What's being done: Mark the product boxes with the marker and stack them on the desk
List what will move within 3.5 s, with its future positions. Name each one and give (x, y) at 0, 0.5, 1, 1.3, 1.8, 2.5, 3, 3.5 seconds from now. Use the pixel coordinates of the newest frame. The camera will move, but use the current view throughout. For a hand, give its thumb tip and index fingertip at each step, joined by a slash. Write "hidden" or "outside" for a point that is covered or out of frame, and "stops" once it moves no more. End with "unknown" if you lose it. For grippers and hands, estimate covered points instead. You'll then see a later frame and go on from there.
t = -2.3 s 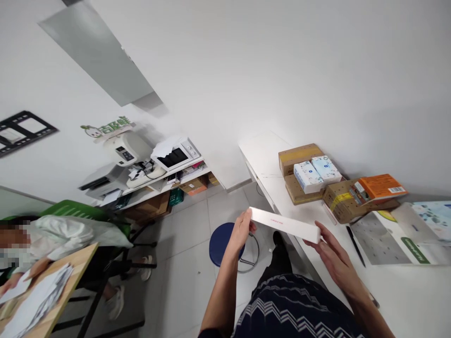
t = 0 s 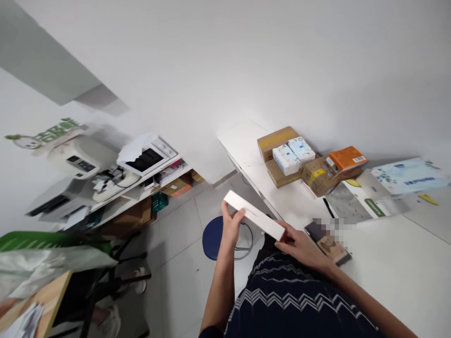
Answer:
flat white product box: (254, 215) (261, 221) (269, 229) (288, 241) stops
black marker pen: (329, 208) (331, 209) (332, 199) (325, 218) (301, 233) (296, 238) (313, 200) hidden
right hand: (279, 241)/(275, 226) (322, 211)/(324, 212) (314, 201)/(318, 203) (294, 210)/(288, 209) (276, 220)/(273, 221) (276, 220)/(272, 223) (302, 198)/(299, 197) unknown

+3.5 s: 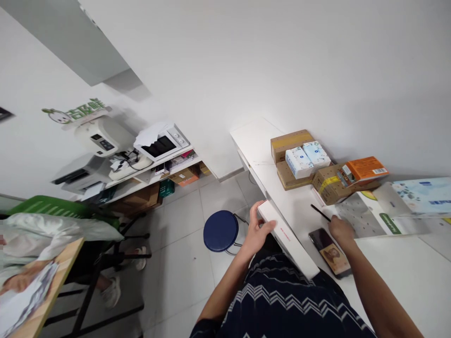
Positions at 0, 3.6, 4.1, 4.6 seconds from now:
flat white product box: (288, 239) hidden (266, 220) (270, 216)
smartphone: (331, 253) (285, 233) (317, 229) (321, 241)

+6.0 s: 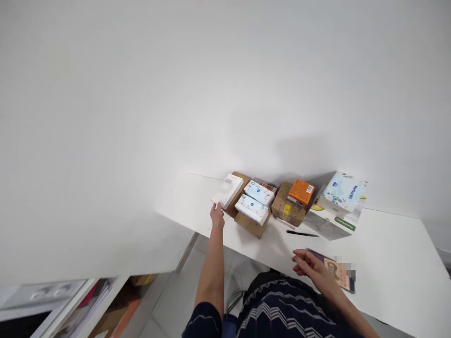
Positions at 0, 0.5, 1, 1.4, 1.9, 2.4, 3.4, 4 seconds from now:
small orange product box: (301, 192) (300, 193) (282, 197) (263, 262) (277, 304) outside outside outside
left hand: (217, 200)/(217, 201) (214, 224)/(217, 224) (217, 262)/(218, 257) (271, 334)/(238, 285) outside/(272, 326) outside outside outside
right hand: (295, 255)/(293, 253) (298, 201)/(298, 183) (284, 206)/(283, 182) (274, 251)/(262, 240) (282, 289)/(270, 318) outside/(280, 310) outside/(277, 312) outside/(281, 308)

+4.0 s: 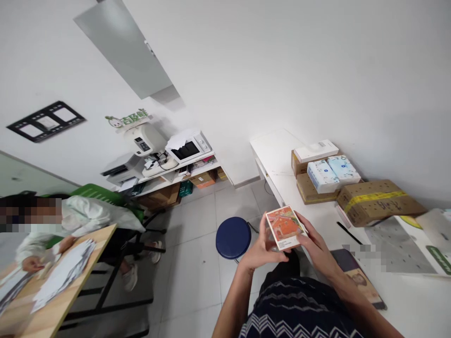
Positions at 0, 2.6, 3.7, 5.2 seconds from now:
black marker pen: (350, 234) (332, 237) (324, 254) (359, 243)
small orange product box: (286, 228) (277, 235) (285, 232) (274, 228)
left hand: (285, 257)/(266, 211) (281, 246)/(260, 218) (290, 241)/(265, 216) (277, 234)/(255, 216)
right hand: (297, 230)/(293, 212) (304, 232)/(295, 231) (295, 241)/(290, 243) unknown

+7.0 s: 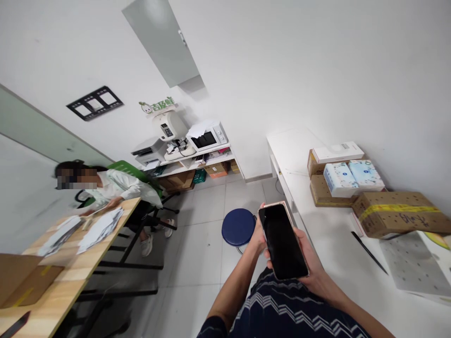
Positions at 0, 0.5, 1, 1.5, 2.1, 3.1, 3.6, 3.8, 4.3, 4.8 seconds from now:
smartphone: (283, 241) (285, 238) (286, 239) (296, 235) (338, 262) (351, 269) stops
small orange product box: hidden (275, 202) (273, 202) (267, 212) (270, 209) (307, 166) (338, 137) (338, 142) stops
brown cardboard box with yellow tape: (400, 213) (400, 213) (400, 213) (400, 213) (400, 213) (400, 213) (400, 213) (400, 213) (407, 211) (413, 201)
right hand: (286, 227)/(266, 233) (289, 225)/(267, 231) (291, 225)/(271, 227) (299, 224)/(281, 224) (333, 258)/(340, 248) (351, 266)/(351, 261) (358, 270)/(356, 268) (364, 271)/(363, 269) (412, 282)/(420, 280) (417, 287)/(422, 284)

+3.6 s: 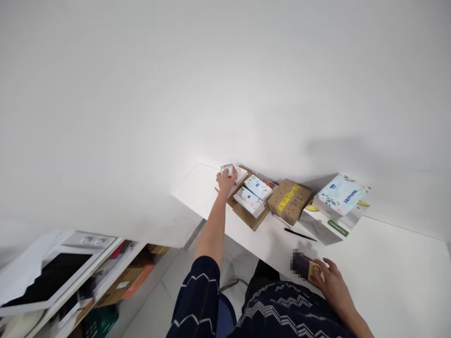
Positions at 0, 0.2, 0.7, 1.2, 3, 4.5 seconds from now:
brown cardboard box with yellow tape: (290, 201) (290, 201) (295, 199) (293, 195) (250, 296) (250, 283)
left hand: (235, 173)/(229, 169) (259, 185)/(254, 177) (304, 222)/(295, 200) (305, 216)/(292, 194) outside/(221, 301) (251, 328)/(223, 296)
right hand: (316, 267)/(313, 262) (318, 263)/(315, 258) (333, 244)/(332, 235) (337, 246)/(334, 236) (265, 290)/(254, 267) (262, 278)/(258, 274)

